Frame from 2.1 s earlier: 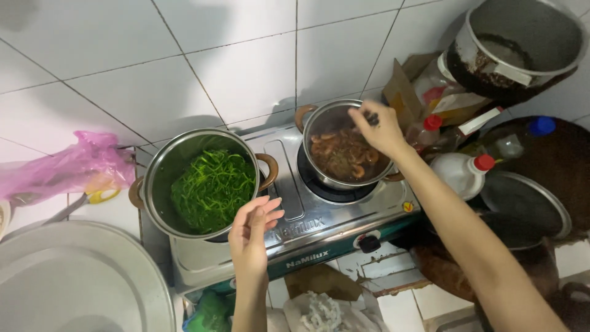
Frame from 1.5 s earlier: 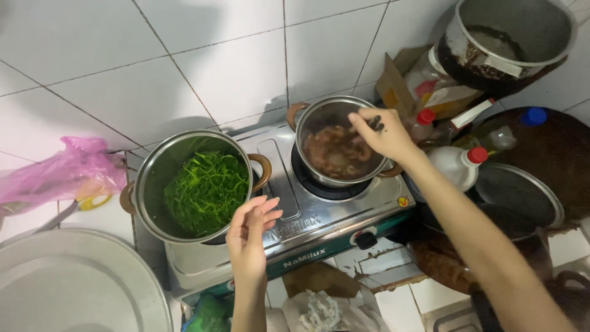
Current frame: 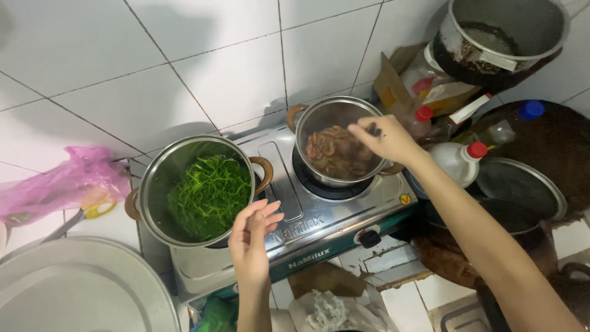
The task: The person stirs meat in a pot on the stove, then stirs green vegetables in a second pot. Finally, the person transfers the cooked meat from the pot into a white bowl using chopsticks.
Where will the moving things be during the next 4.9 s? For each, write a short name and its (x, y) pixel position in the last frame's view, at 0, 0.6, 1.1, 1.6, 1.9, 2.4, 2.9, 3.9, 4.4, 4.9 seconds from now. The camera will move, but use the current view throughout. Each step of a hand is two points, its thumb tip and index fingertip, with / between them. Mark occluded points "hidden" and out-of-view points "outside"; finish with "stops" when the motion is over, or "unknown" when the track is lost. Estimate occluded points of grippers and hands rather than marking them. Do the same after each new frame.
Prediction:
dark wooden chopsticks: (367, 134) (380, 124) (379, 124) (353, 119) (377, 126) (347, 127) (380, 129) (371, 121) (404, 146) (466, 153)
cooked brown shrimp meat: (337, 151) (336, 150) (336, 149) (336, 150) (340, 149) (338, 149) (344, 145) (344, 150) (350, 150) (350, 150)
black stove knob: (370, 238) (370, 238) (370, 238) (370, 238) (370, 238) (370, 238) (370, 238) (370, 238) (370, 238) (381, 228)
left hand: (258, 212)/(265, 201) (253, 213)/(260, 202) (252, 213)/(259, 202) (255, 210)/(262, 199) (253, 212)/(260, 200) (256, 212)/(263, 201) (268, 206)/(274, 195) (272, 209)/(277, 197) (351, 248)/(357, 245) (386, 229)/(387, 236)
right hand: (351, 132)/(359, 134) (369, 109)/(373, 122) (364, 119)/(370, 128) (342, 103)/(343, 113) (360, 123)/(362, 127) (334, 112)/(336, 120) (366, 125)/(371, 135) (362, 109)/(360, 123) (418, 129)/(409, 143) (513, 140)/(482, 152)

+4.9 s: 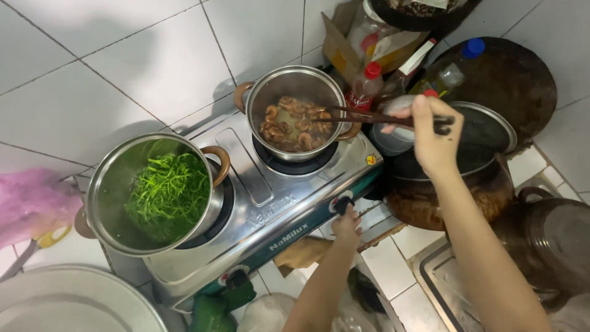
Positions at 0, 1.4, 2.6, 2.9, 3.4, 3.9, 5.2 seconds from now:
small steel pot with brown handles: (295, 113) (295, 113) (295, 113) (295, 113) (282, 126) (278, 126) (274, 194)
dark wooden chopsticks: (383, 118) (341, 123) (372, 102) (378, 94) (370, 98) (373, 98) (353, 102)
green pot holder with blue trim: (212, 314) (200, 303) (360, 164) (350, 138) (340, 134) (334, 135) (288, 239)
cooked brown shrimp meat: (295, 124) (295, 124) (295, 124) (295, 124) (295, 124) (279, 135) (258, 211)
black stove knob: (344, 205) (326, 210) stops
left hand: (352, 205)/(354, 211) (219, 288)/(211, 290) (345, 173)/(347, 162) (349, 150)/(342, 147) (332, 132)/(336, 136) (327, 135)/(329, 136) (263, 236)/(267, 240)
right hand: (416, 99)/(397, 115) (373, 106)/(360, 122) (417, 82)/(398, 99) (417, 76)/(399, 93) (405, 78)/(388, 94) (407, 78)/(392, 95) (392, 76)/(377, 102)

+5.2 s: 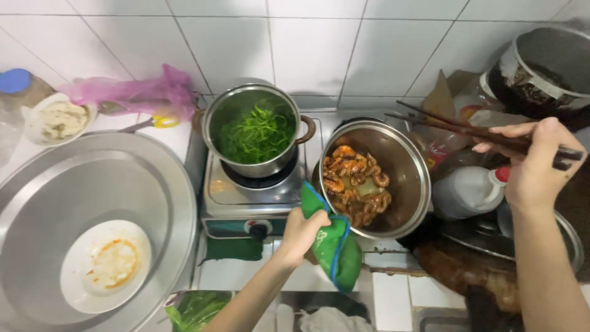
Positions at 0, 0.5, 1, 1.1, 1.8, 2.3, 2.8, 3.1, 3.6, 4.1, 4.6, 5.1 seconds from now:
small steel pot with brown handles: (373, 179) (173, 227) outside outside outside (4, 215) (28, 210) (25, 206) (32, 210) (34, 206) (37, 203) (39, 201)
dark wooden chopsticks: (484, 136) (289, 128) (50, 196) (18, 214) outside (51, 205) (70, 192) (76, 191) (49, 193) (62, 192) stops
green pot holder with blue trim: (332, 238) (186, 286) (33, 328) (24, 330) (1, 317) outside (50, 262) (53, 254) (39, 263) (39, 255) (38, 250) (41, 248)
cooked brown shrimp meat: (355, 185) (127, 246) outside outside outside outside (23, 224) (27, 215) stops
left hand: (325, 218)/(326, 224) (175, 269)/(180, 270) (17, 320)/(28, 319) (9, 324)/(20, 324) outside outside (27, 253)/(36, 253) (25, 247)/(44, 242) (20, 262)/(37, 258) (18, 248)/(45, 243) (27, 246)/(57, 237) (37, 246)/(52, 239)
right hand: (549, 124)/(510, 146) (361, 87)/(340, 124) (42, 171)/(48, 189) outside/(6, 215) outside (43, 184)/(61, 199) (68, 171)/(82, 187) (75, 169)/(90, 185) (48, 169)/(62, 187) (63, 168)/(75, 185) (59, 172)/(72, 189) (60, 172)/(75, 188)

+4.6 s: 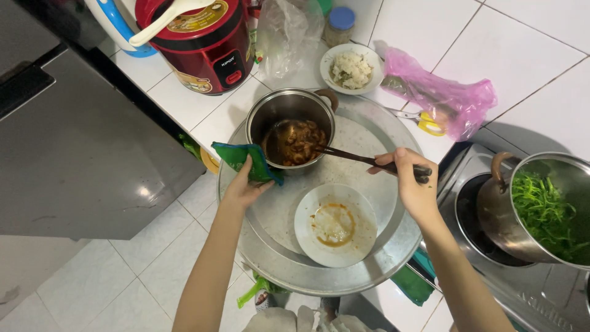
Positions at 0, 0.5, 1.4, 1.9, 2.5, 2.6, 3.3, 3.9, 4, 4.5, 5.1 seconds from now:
small steel pot with brown handles: (290, 131) (292, 130) (299, 129) (316, 151) (335, 165) (336, 164) (341, 171) (344, 174) (343, 174) (339, 174) (345, 172)
dark wooden chopsticks: (372, 161) (374, 161) (384, 165) (371, 155) (379, 192) (375, 212) (343, 193) (375, 233) (377, 240) (373, 198) (386, 234)
green pot holder with blue trim: (248, 161) (249, 160) (254, 160) (258, 167) (270, 170) (271, 170) (274, 174) (280, 172) (279, 171) (274, 171) (282, 165)
cooked brown shrimp meat: (298, 142) (298, 142) (306, 142) (308, 153) (320, 184) (321, 186) (324, 201) (333, 199) stops
left hand: (250, 155)/(259, 158) (252, 158)/(256, 157) (260, 162)/(259, 158) (263, 177)/(262, 165) (275, 185)/(276, 175) (277, 184)/(278, 173) (277, 190)/(280, 173) (282, 188)/(286, 172) (283, 187)/(284, 171) (277, 189)/(281, 172) (285, 181)/(287, 166)
right hand: (401, 149)/(380, 162) (402, 148)/(381, 162) (409, 155)/(388, 165) (384, 146)/(370, 151) (382, 175)/(370, 191) (388, 196)/(377, 209) (344, 182)/(342, 194) (387, 230)/(380, 238) (392, 238)/(385, 246) (385, 184)/(375, 192) (406, 228)/(394, 237)

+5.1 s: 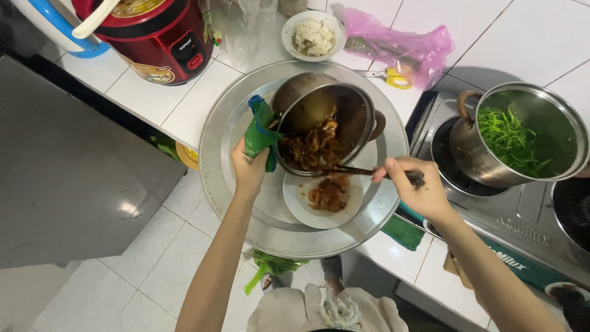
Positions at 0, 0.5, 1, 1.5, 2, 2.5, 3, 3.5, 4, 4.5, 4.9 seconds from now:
small steel pot with brown handles: (324, 126) (322, 125) (331, 120) (333, 119) (334, 117) (333, 118) (333, 114) stops
dark wooden chopsticks: (371, 172) (367, 137) (379, 156) (349, 135) (376, 158) (356, 134) (383, 159) (359, 131) (390, 164) (348, 138) (379, 155)
green pot holder with blue trim: (261, 131) (256, 132) (266, 126) (266, 126) (266, 122) (265, 123) (267, 119) (262, 121) (270, 117) (265, 125) (266, 121)
cooked brown shrimp meat: (313, 148) (313, 152) (328, 191) (334, 192) stops
left hand: (267, 147)/(266, 131) (263, 147)/(261, 131) (272, 141)/(270, 122) (272, 141)/(270, 127) (272, 135)/(270, 121) (272, 136)/(269, 118) (272, 131)/(270, 116) (270, 133)/(268, 121) (277, 131)/(275, 118) (272, 137)/(268, 123) (272, 133)/(268, 121)
right hand: (388, 161)/(379, 175) (381, 117)/(370, 131) (402, 140)/(388, 157) (354, 128)/(347, 140) (395, 147)/(385, 163) (365, 124)/(361, 136) (401, 146)/(392, 162) (366, 120)/(363, 131) (407, 155)/(397, 167) (355, 128)/(348, 141) (394, 144)/(386, 160)

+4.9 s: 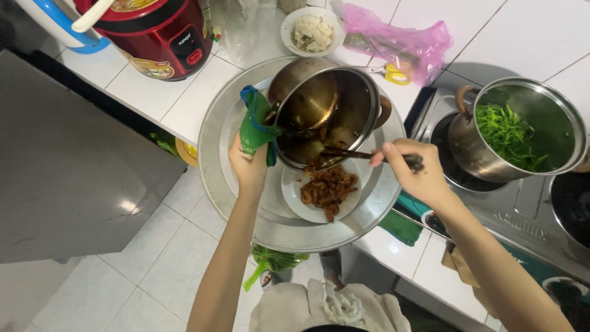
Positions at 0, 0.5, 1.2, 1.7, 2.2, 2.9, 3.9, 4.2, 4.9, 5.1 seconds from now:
small steel pot with brown handles: (324, 114) (326, 118) (323, 116) (321, 114) (321, 116) (330, 115) (359, 119) (360, 112) (365, 107) (367, 109)
dark wooden chopsticks: (371, 156) (363, 140) (373, 174) (380, 182) (356, 129) (376, 145) (405, 152) (406, 150) (410, 147) (411, 147)
green pot holder with blue trim: (258, 123) (260, 125) (261, 125) (257, 122) (258, 125) (270, 139) (290, 146) (289, 142) (294, 138) (295, 140)
left hand: (265, 135)/(261, 123) (267, 139)/(263, 126) (269, 137)/(263, 126) (266, 134)/(260, 122) (267, 140)/(260, 126) (274, 162)/(265, 143) (293, 168)/(281, 138) (291, 167)/(277, 132) (297, 163)/(282, 121) (300, 163)/(283, 122)
right hand: (385, 145)/(378, 161) (374, 137)/(367, 145) (394, 171)/(382, 179) (407, 174)/(390, 188) (409, 146)/(389, 147) (387, 160)/(389, 148) (413, 171)/(421, 159) (412, 169)/(423, 157) stops

